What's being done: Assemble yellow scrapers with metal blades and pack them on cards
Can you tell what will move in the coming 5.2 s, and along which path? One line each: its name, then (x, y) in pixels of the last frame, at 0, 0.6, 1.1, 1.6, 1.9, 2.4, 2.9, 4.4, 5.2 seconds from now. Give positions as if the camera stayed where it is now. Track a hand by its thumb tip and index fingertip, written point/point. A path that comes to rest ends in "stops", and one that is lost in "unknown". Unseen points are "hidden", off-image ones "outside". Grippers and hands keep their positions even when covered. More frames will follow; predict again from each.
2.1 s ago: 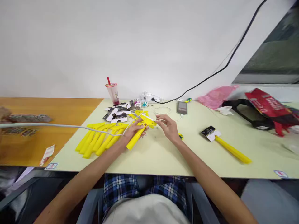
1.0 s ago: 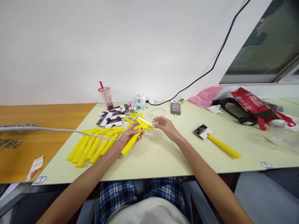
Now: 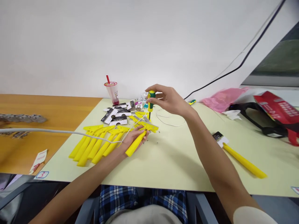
green and yellow screwdriver: (150, 103) (147, 101) (148, 102) (148, 100) (147, 100) (144, 99) (147, 102) (145, 102) (145, 106)
left hand: (145, 131)/(142, 126) (145, 130)/(143, 126) (143, 129)/(142, 125) (143, 129)/(141, 124) (142, 128)/(141, 123) (142, 129)/(141, 123) (140, 128)/(138, 121) stops
right hand: (147, 101)/(145, 93) (145, 102)/(142, 99) (148, 99)/(145, 95) (150, 96)/(147, 93) (148, 95)/(148, 95) (147, 96)/(148, 92) (148, 93)/(151, 95) (140, 106)/(139, 99) (140, 111)/(138, 106)

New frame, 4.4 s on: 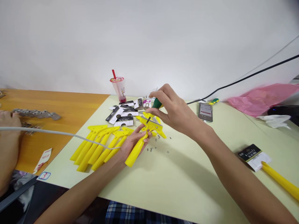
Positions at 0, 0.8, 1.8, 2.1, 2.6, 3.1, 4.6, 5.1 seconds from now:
yellow scraper with metal blade: (141, 143) (140, 144) (139, 144) (139, 143) (139, 143) (138, 143) (136, 139) (136, 139)
green and yellow screwdriver: (155, 107) (153, 112) (155, 111) (155, 110) (154, 110) (151, 111) (163, 106) (162, 107)
left hand: (146, 133)/(144, 124) (147, 133)/(143, 124) (146, 133)/(143, 124) (145, 132)/(142, 123) (145, 132)/(141, 122) (145, 132)/(142, 123) (141, 128)/(138, 119) (141, 128)/(138, 118)
right hand: (148, 109)/(146, 100) (147, 116)/(145, 109) (148, 116)/(147, 108) (150, 116)/(147, 108) (148, 116)/(149, 109) (144, 119)/(146, 106) (154, 113)/(158, 101) (153, 114)/(158, 104)

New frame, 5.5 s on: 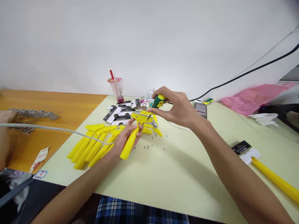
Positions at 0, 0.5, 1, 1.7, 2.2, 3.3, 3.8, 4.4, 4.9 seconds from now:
green and yellow screwdriver: (156, 104) (155, 104) (155, 107) (157, 107) (157, 107) (154, 110) (150, 109) stops
right hand: (148, 109)/(153, 101) (147, 110)/(153, 101) (145, 113)/(151, 102) (154, 112)/(150, 102) (153, 111)/(151, 106) (148, 112)/(144, 105) (146, 114)/(139, 108) (146, 116)/(137, 104) (144, 117)/(136, 101)

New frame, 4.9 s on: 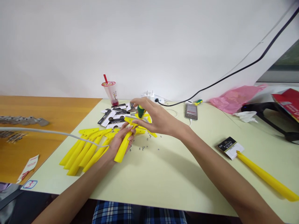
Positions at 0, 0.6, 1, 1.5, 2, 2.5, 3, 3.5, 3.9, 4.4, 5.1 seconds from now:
yellow scraper with metal blade: (127, 139) (125, 139) (125, 139) (125, 139) (125, 140) (124, 136) (105, 129) (105, 127) (106, 121) (128, 49) (131, 64)
green and yellow screwdriver: (141, 113) (141, 112) (143, 112) (142, 112) (143, 112) (141, 105) (134, 89) (135, 88) (136, 87) (168, 92) (162, 93)
black and white packaging card: hidden hidden hidden hidden hidden hidden hidden (130, 104) (122, 84) (151, 90) (141, 97)
left hand: (132, 127)/(127, 122) (131, 126)/(126, 122) (131, 127)/(126, 122) (130, 127)/(126, 121) (132, 127)/(127, 121) (128, 122)/(124, 118) (104, 112)/(102, 109) (103, 112)/(104, 111) (107, 106)/(107, 106) (125, 22)/(113, 35) (133, 44)/(122, 47)
right hand: (137, 119)/(129, 104) (140, 115)/(130, 106) (141, 117)/(135, 107) (143, 116)/(132, 109) (143, 116)/(136, 111) (140, 112)/(135, 93) (128, 87)/(131, 80) (130, 109)/(132, 106) (133, 90)/(135, 91) (174, 96)/(166, 95) (166, 97)/(161, 96)

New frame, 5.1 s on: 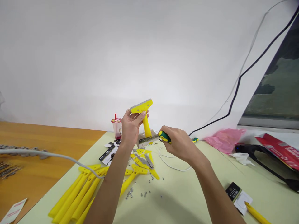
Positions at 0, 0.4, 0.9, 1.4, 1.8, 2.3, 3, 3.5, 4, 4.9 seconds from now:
yellow scraper with metal blade: (145, 119) (147, 122) (150, 134) (148, 129) (146, 123) (158, 133) (154, 129) (162, 121) (161, 122) (154, 130)
green and yellow screwdriver: (165, 137) (169, 134) (172, 132) (173, 136) (171, 139) (169, 136) (168, 132) (172, 132) (171, 134) (166, 139)
black and white packaging card: (149, 139) (152, 139) (152, 125) (152, 118) (147, 111) (156, 131) (150, 133) (156, 121) (154, 124) (151, 119)
left hand: (149, 112)/(140, 109) (145, 110)/(141, 112) (152, 120)/(146, 118) (152, 115)/(148, 111) (146, 110)/(142, 107) (153, 117)/(152, 108) (134, 105)/(151, 115) (163, 127)/(153, 110) unknown
right hand: (168, 140)/(164, 140) (170, 136)/(163, 132) (172, 131)/(166, 128) (156, 127)/(161, 121) (153, 132)/(153, 127) (153, 140)/(154, 136) (161, 132)/(159, 129) (159, 128)/(164, 129) (159, 131)/(161, 129) (149, 139)/(159, 138)

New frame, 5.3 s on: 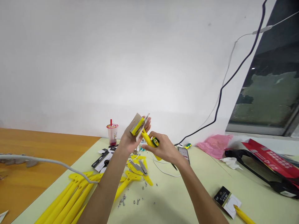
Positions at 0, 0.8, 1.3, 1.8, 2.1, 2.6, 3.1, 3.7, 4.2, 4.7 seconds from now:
yellow scraper with metal blade: (145, 134) outside outside (224, 222) stops
green and yellow screwdriver: (156, 143) hidden hidden (168, 200) (174, 188) (186, 198) stops
black and white packaging card: (139, 126) (178, 168) (202, 194) (204, 190) stops
yellow scraper handle: (58, 199) (58, 199) (58, 199) (58, 199) (58, 199) (58, 199) (58, 201) (60, 189) outside (113, 148)
left hand: (140, 119)/(144, 117) outside unknown
right hand: (143, 144)/(150, 143) (198, 211)/(194, 196) (209, 209)/(210, 194) (167, 199)/(168, 189) (169, 185)/(172, 180) (150, 174)/(150, 172) (151, 178)/(150, 178) (151, 179)/(150, 179) (151, 178)/(150, 178) (142, 170)/(145, 167)

